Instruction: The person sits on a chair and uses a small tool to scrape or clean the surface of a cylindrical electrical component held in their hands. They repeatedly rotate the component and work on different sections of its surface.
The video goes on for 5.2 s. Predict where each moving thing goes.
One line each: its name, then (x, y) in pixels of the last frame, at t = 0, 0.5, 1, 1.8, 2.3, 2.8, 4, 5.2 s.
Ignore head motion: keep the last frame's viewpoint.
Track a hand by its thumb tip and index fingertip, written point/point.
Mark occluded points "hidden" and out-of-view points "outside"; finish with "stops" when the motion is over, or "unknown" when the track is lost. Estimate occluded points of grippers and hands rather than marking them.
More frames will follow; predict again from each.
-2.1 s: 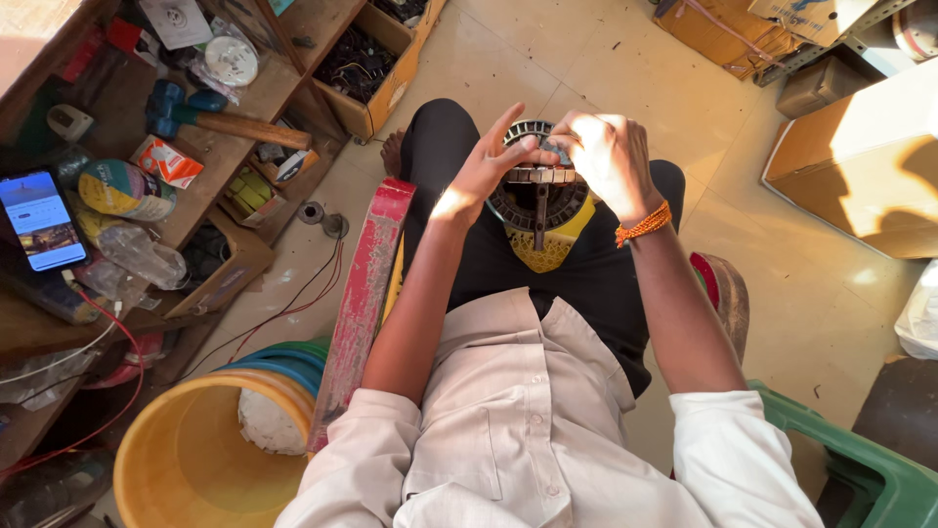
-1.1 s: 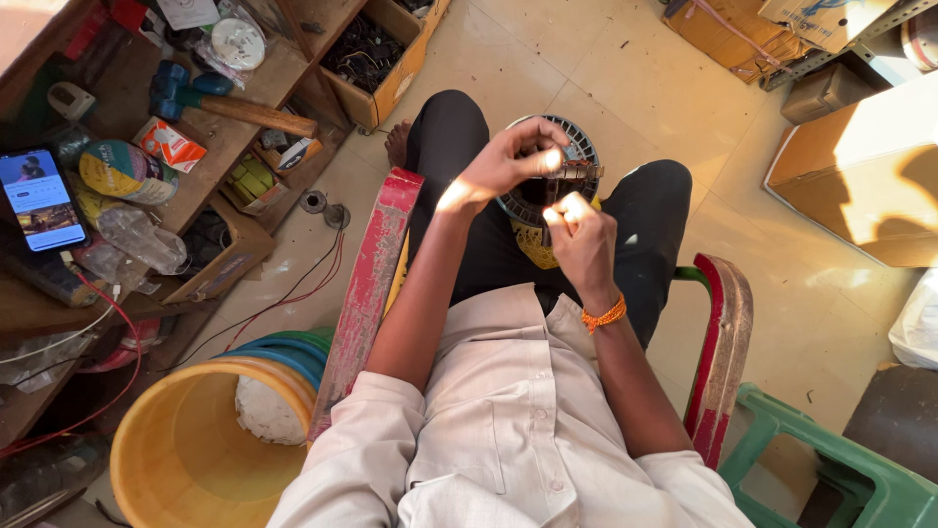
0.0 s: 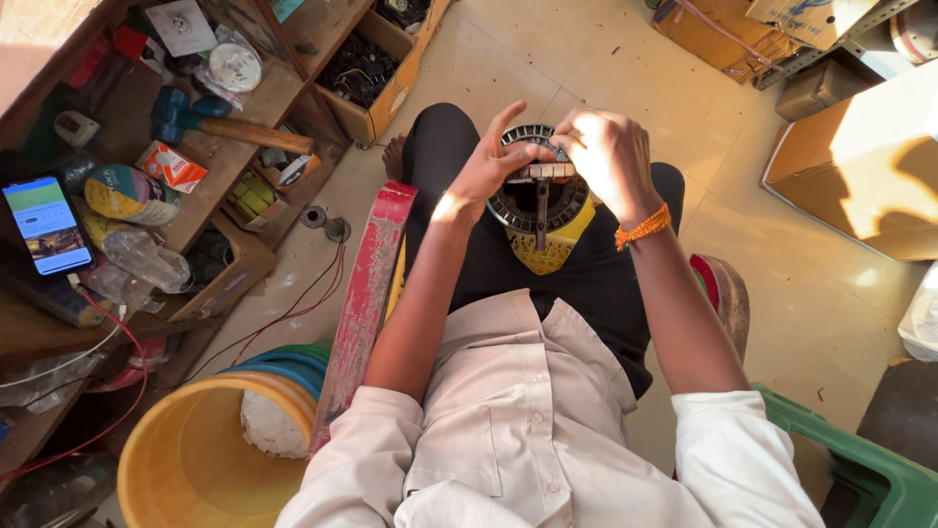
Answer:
thin wire tool: hidden (540, 186) hidden hidden hidden (539, 211) hidden hidden
left hand: (536, 149)/(522, 107) (542, 168)/(543, 161) (550, 198)/(554, 165) (548, 196)/(548, 170) (547, 165)/(554, 143) (533, 165)/(541, 149) (541, 137)/(528, 101) (555, 189)/(554, 162)
right hand: (557, 137)/(561, 135) (549, 191)/(556, 192) (578, 216)/(582, 212) (564, 141)/(570, 142) (544, 163)/(561, 163) (537, 222)/(539, 225) (558, 121)/(565, 125) (594, 195)/(596, 192)

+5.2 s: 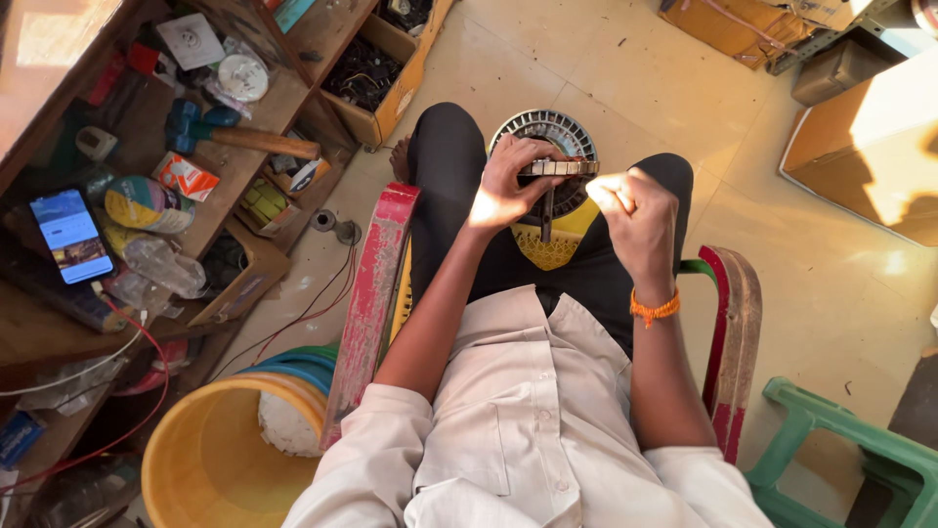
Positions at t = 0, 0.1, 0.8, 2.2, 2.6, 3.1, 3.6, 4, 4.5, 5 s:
left hand: (559, 184)/(557, 157) (559, 184)/(558, 158) (542, 149)/(530, 100) (557, 184)/(555, 159) (544, 158)/(529, 101) (558, 153)/(564, 143) (561, 189)/(558, 155) (562, 182)/(558, 158) (543, 163)/(530, 104) (553, 155)/(561, 143)
right hand: (598, 189)/(601, 185) (584, 166)/(592, 166) (570, 122)/(569, 121) (589, 174)/(595, 174) (573, 127)/(573, 124) (561, 169)/(567, 168) (560, 224)/(567, 225) (588, 171)/(593, 167) (568, 129)/(573, 125) (555, 156)/(570, 149)

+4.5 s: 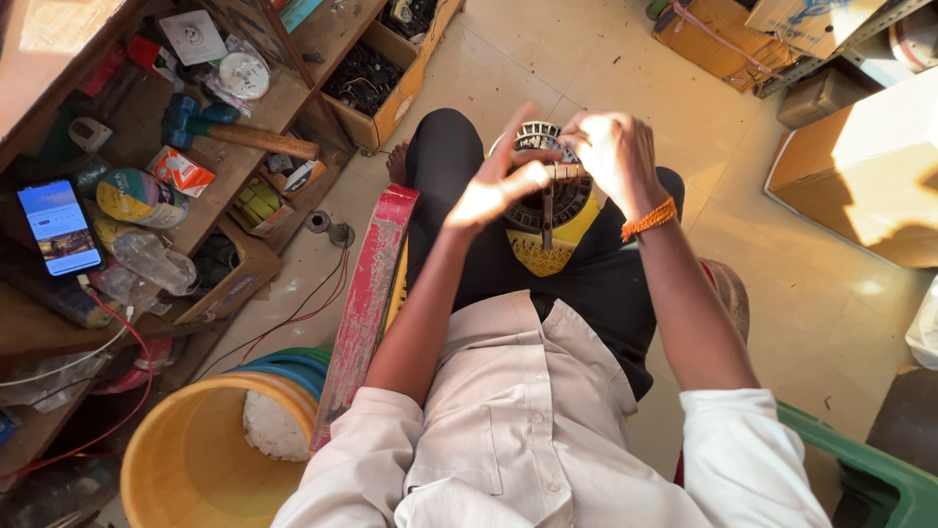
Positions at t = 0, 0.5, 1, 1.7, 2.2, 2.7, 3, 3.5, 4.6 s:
left hand: (541, 172)/(529, 114) (550, 165)/(558, 153) (550, 183)/(548, 153) (564, 193)/(558, 166) (550, 161)/(560, 139) (552, 181)/(553, 157) (561, 193)/(557, 166) (557, 193)/(556, 172) (541, 164)/(545, 149)
right hand: (565, 139)/(570, 136) (553, 165)/(568, 160) (569, 230)/(566, 228) (574, 144)/(577, 145) (558, 156)/(568, 156) (547, 230)/(554, 231) (601, 214)/(601, 209) (575, 137)/(579, 138) (550, 227)/(549, 227)

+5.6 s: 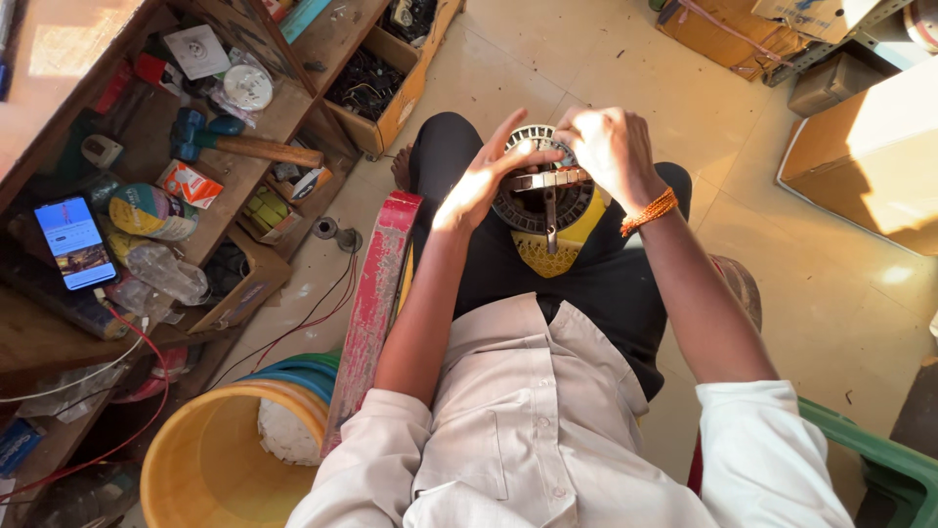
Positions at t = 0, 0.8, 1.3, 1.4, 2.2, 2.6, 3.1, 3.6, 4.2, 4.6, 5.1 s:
metal motor stator with shaft: (550, 179) (555, 180) (549, 181) (551, 181) (549, 183) (551, 180) (535, 181) (526, 178) (534, 178) (539, 178) (527, 177)
left hand: (529, 142)/(526, 109) (555, 200)/(550, 159) (555, 194)/(558, 168) (557, 194)/(556, 169) (540, 168)/(548, 156) (556, 195)/(558, 168) (540, 196)/(541, 172) (516, 144)/(510, 112) (514, 160)/(517, 150) (535, 193)/(532, 170) (530, 187)/(532, 167)
right hand: (560, 130)/(563, 131) (566, 232)/(566, 235) (587, 166)/(592, 173) (581, 146)/(585, 153) (546, 202)/(554, 205) (577, 223)/(575, 219) (576, 172)/(582, 176) (538, 136)/(539, 136) (528, 208)/(534, 216) (535, 235)/(539, 236) (562, 173)/(568, 177)

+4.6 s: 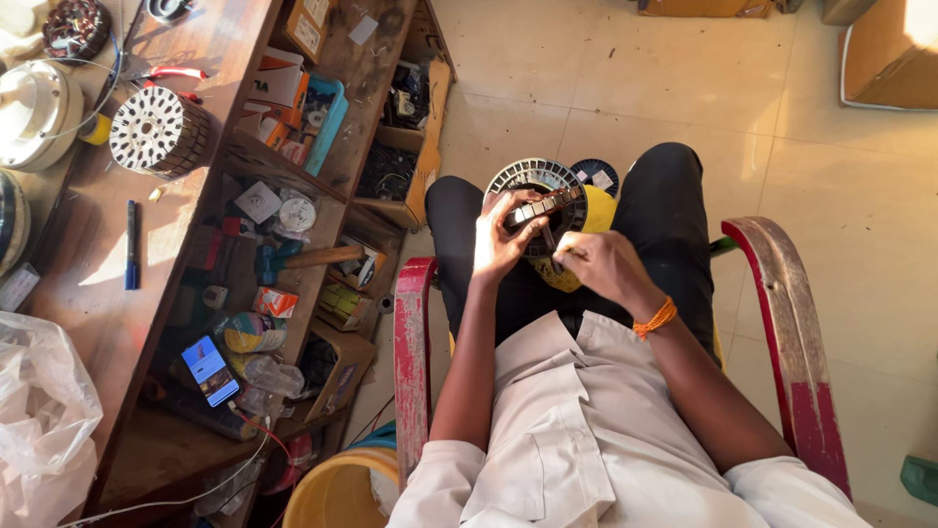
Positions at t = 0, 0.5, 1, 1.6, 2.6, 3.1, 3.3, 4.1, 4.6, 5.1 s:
left hand: (545, 220)/(534, 201) (539, 216)/(532, 198) (516, 187)/(510, 162) (525, 200)/(523, 197) (543, 218)/(534, 203) (520, 194)/(500, 158) (528, 198)/(529, 173) (551, 225)/(537, 200) (555, 217)/(544, 193) (517, 183)/(507, 153)
right hand: (559, 257)/(565, 256) (552, 197)/(561, 198) (526, 171)/(530, 169) (535, 224)/(542, 225) (543, 185)/(548, 186) (525, 184)/(535, 179) (534, 211)/(553, 208) (571, 243)/(580, 243) (562, 194)/(571, 193) (537, 168)/(536, 168)

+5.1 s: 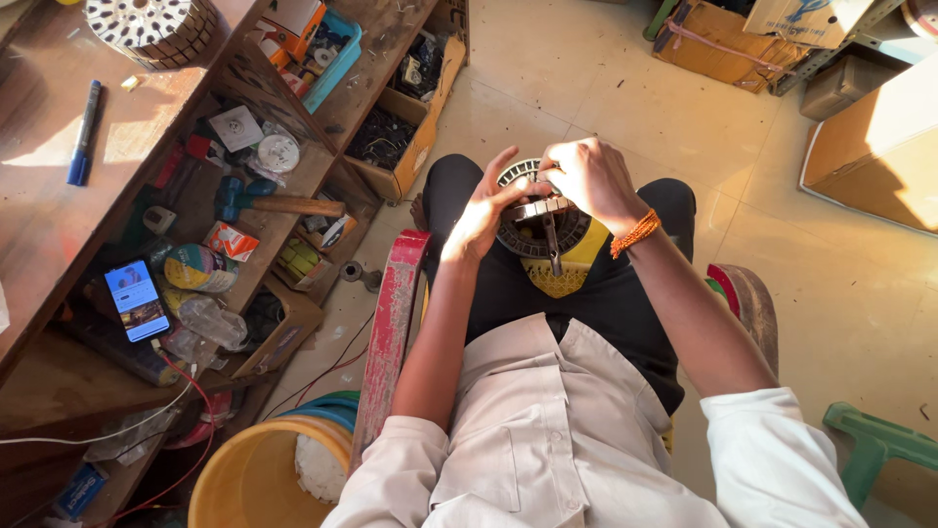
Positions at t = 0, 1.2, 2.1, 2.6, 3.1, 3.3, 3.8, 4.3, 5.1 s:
left hand: (524, 179)/(517, 146) (557, 221)/(550, 199) (528, 186)/(511, 150) (539, 198)/(539, 190) (543, 204)/(542, 199) (543, 206)/(541, 199) (542, 194)/(543, 198) (557, 220)/(549, 201) (563, 219)/(557, 199)
right hand: (547, 169)/(546, 168) (586, 214)/(586, 212) (541, 172)/(545, 168) (556, 222)/(566, 222) (562, 248)/(564, 249) (556, 252)/(559, 253) (567, 262)/(568, 260) (615, 234)/(610, 227) (562, 157)/(563, 157)

